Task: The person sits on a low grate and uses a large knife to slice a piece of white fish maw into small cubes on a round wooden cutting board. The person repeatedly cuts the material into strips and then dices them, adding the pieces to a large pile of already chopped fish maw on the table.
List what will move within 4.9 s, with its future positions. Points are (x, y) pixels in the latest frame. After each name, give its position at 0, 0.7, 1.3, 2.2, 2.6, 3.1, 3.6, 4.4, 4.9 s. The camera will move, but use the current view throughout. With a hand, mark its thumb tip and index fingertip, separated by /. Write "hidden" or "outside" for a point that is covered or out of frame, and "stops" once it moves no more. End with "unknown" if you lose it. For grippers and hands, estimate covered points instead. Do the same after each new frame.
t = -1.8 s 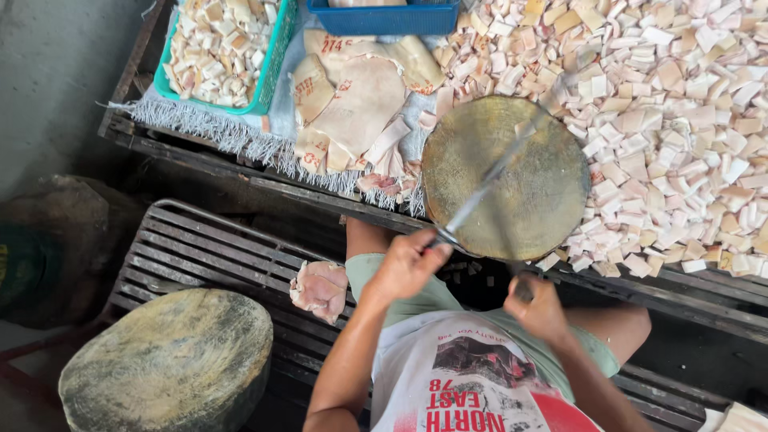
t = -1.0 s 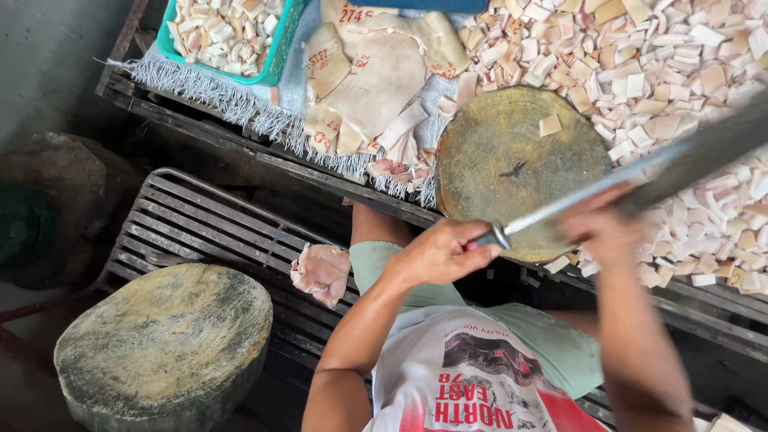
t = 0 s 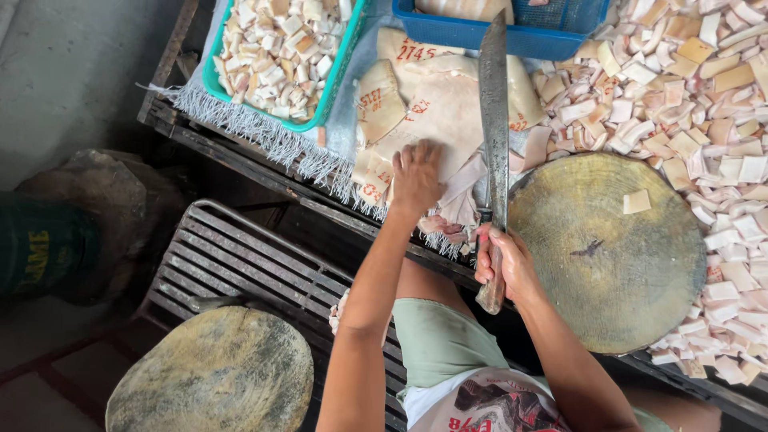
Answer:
large knife: (494, 162) (542, 220) outside (648, 333) (719, 407) (643, 337) outside (688, 381) (715, 371)
large white sheet of fish maw: (438, 120) (435, 127) (611, 278) (604, 284) (607, 291) (595, 303) (596, 312) (597, 325) (590, 295)
left hand: (442, 187)/(437, 144) (417, 110)/(425, 104) (584, 248)/(591, 237) (583, 335)/(556, 284) (588, 335)/(557, 286) (570, 351)/(550, 311) (563, 360)/(540, 322) (562, 363)/(547, 326) (559, 310)/(567, 260)
right hand: (496, 234)/(484, 233) (545, 280)/(536, 273) outside outside/(680, 416) outside outside/(671, 422) outside outside/(660, 422) outside

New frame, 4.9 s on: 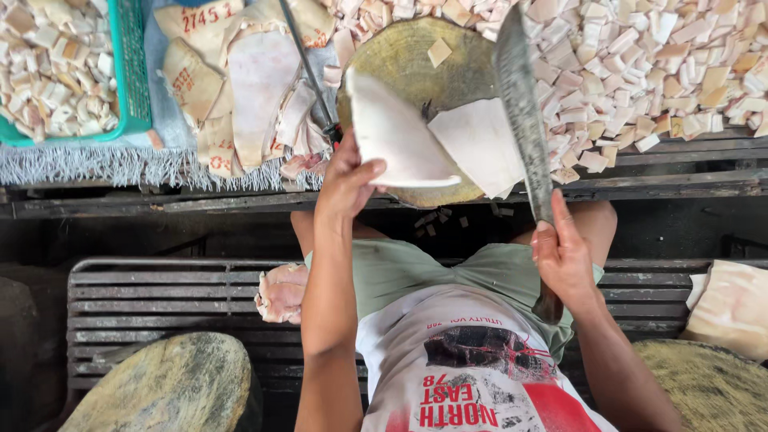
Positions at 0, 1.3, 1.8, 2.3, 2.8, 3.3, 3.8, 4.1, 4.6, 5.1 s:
large knife: (529, 150) (475, 142) (520, 121) (457, 163) (528, 121) (477, 167) (449, 152) (480, 123) (455, 170) (464, 145)
large white sheet of fish maw: (396, 138) (509, 81) stops
smaller white piece of fish maw: (480, 144) (437, 181) (439, 175) (434, 183) (438, 173) (420, 186) (442, 168) (445, 163) (438, 177) (449, 160)
left hand: (382, 165)/(373, 122) (423, 199)/(405, 211) (423, 197)/(397, 181) (422, 198)/(405, 186) (421, 198)/(407, 189) (410, 196)/(401, 186) (433, 200)/(403, 175) (433, 200)/(403, 175) (416, 197)/(406, 174) (443, 192)/(421, 168)
right hand: (540, 230)/(556, 193) (512, 238)/(515, 197) (552, 229)/(566, 208) (511, 246)/(503, 207) (555, 225)/(570, 199) (516, 242)/(514, 205) (496, 237)/(490, 200) (532, 233)/(542, 202) (510, 240)/(501, 205) (506, 237)/(506, 199)

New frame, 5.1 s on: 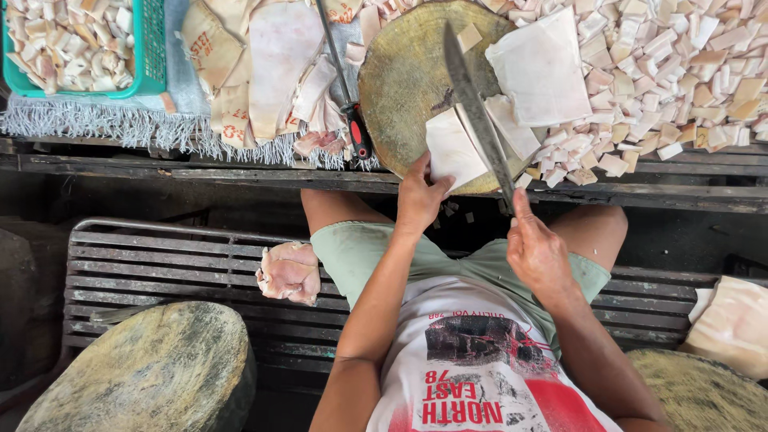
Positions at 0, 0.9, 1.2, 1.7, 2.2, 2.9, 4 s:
large knife: (482, 130) (456, 138) (514, 143) (570, 137) (575, 141) (579, 127) (507, 122)
large white sheet of fish maw: (540, 70) (540, 70) (540, 70) (540, 70) (540, 70) (540, 70) (467, 141)
smaller white piece of fish maw: (466, 144) (468, 130) (476, 139) (505, 142) (505, 144) (388, 53) (388, 53)
left hand: (455, 177)/(435, 151) (453, 179)/(443, 165) (455, 168)/(458, 155) (455, 157)/(526, 107) (474, 138)/(502, 121) (495, 75)/(469, 17) (458, 171)/(458, 174)
right hand: (516, 228)/(521, 189) (501, 229)/(500, 189) (523, 226)/(540, 187) (556, 210)/(582, 176) (560, 213)/(586, 179) (559, 204)/(587, 166) (534, 215)/(541, 173)

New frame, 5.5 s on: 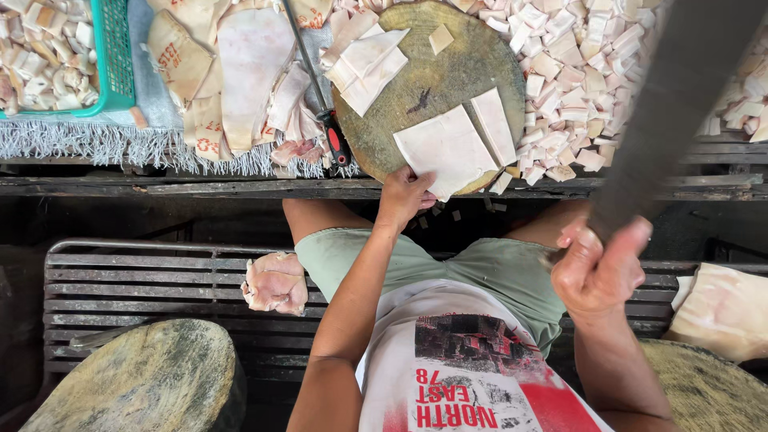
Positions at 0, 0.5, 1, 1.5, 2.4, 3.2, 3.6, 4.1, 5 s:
large knife: (654, 126) (475, 136) (481, 141) (470, 137) (503, 111) (447, 142) (478, 118) (549, 125) (553, 140)
large white sheet of fish maw: (446, 150) (446, 145) (465, 166) (461, 166) (441, 158) (452, 179) (448, 170) (493, 141) (489, 159)
left hand: (434, 173)/(432, 180) (437, 165)/(424, 163) (437, 188)/(449, 175) (431, 176)/(439, 163) (403, 148)/(391, 134) (427, 191)/(438, 176) (419, 180)/(421, 163) (466, 165)/(476, 147) (459, 168)/(476, 138)
right hand: (570, 233)/(604, 205) (509, 223)/(509, 185) (509, 220)/(510, 177) (516, 235)/(513, 197) (539, 230)/(555, 203) (485, 209)/(482, 168) (518, 217)/(525, 206) (551, 213)/(567, 175) (543, 204)/(564, 170)

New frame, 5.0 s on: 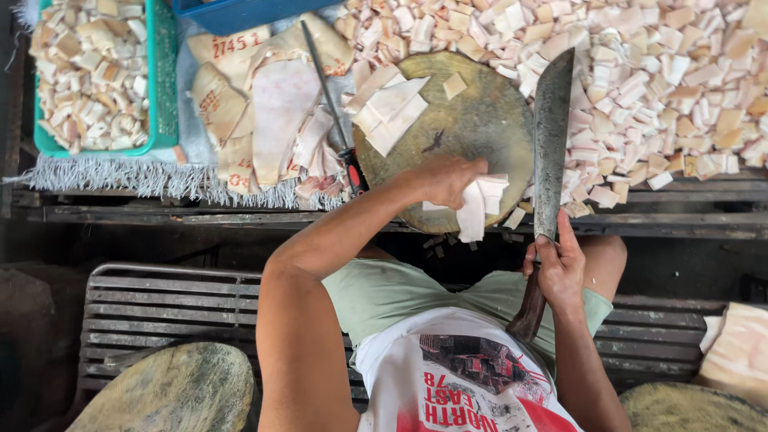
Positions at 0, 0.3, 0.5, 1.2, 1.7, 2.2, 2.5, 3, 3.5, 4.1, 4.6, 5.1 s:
large knife: (548, 178) (528, 175) (515, 175) (515, 183) (511, 182) (526, 172) (520, 165) (508, 162) (507, 160) (518, 163) (506, 165) (497, 168)
large white sheet of fish maw: (478, 198) (420, 159) (394, 129) stops
white strip of fish maw: hidden hidden hidden hidden (366, 130) (487, 185) (481, 190) (472, 192) (480, 189) (481, 192) (483, 187) (483, 185)
curved white strip of fish maw: hidden hidden (421, 150) (429, 137) stops
left hand: (459, 203)/(474, 175) (414, 171)/(421, 136) (396, 129)/(383, 94) (394, 135)/(371, 106) (377, 118)/(370, 110) (476, 192)/(484, 175) (459, 215)/(466, 180) (439, 212)/(450, 194) (446, 205)/(462, 191) (454, 207)/(465, 196) (460, 200)/(474, 186) (461, 197)/(475, 183)
right hand: (541, 239)/(561, 205) (524, 239)/(539, 203) (513, 239)/(532, 202) (515, 240)/(531, 203) (512, 239)/(527, 201) (534, 248)/(551, 211) (538, 252)/(547, 215) (539, 258)/(541, 217) (544, 260)/(545, 220) (546, 254)/(551, 216) (542, 258)/(541, 219) (535, 260)/(534, 223)

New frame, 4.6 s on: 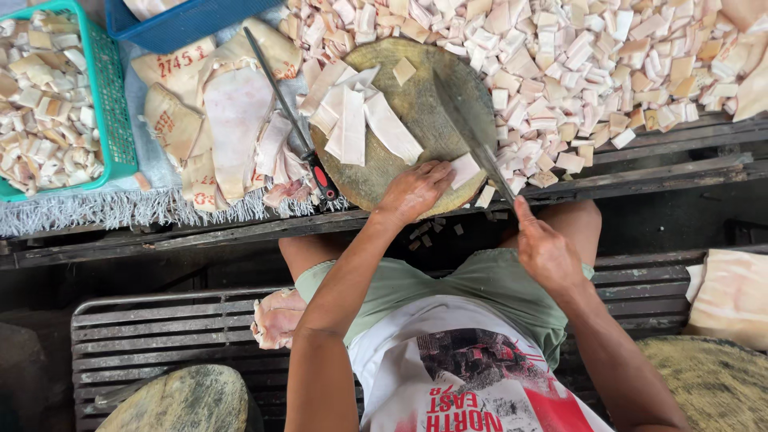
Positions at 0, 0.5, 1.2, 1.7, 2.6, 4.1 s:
large knife: (478, 146) (469, 151) (497, 150) (501, 153) (512, 125) (462, 157)
curved white strip of fish maw: (391, 128) (391, 128) (391, 128) (395, 122) (467, 167) (453, 177)
left hand: (438, 188)/(450, 172) (438, 185)/(450, 169) (429, 165)/(428, 153) (417, 142)/(385, 123) (452, 190)/(455, 162) (419, 206)/(430, 189)
right hand: (525, 235)/(519, 197) (519, 238)/(513, 201) (530, 238)/(535, 198) (537, 234)/(539, 197) (545, 217)/(550, 178) (514, 242)/(508, 204)

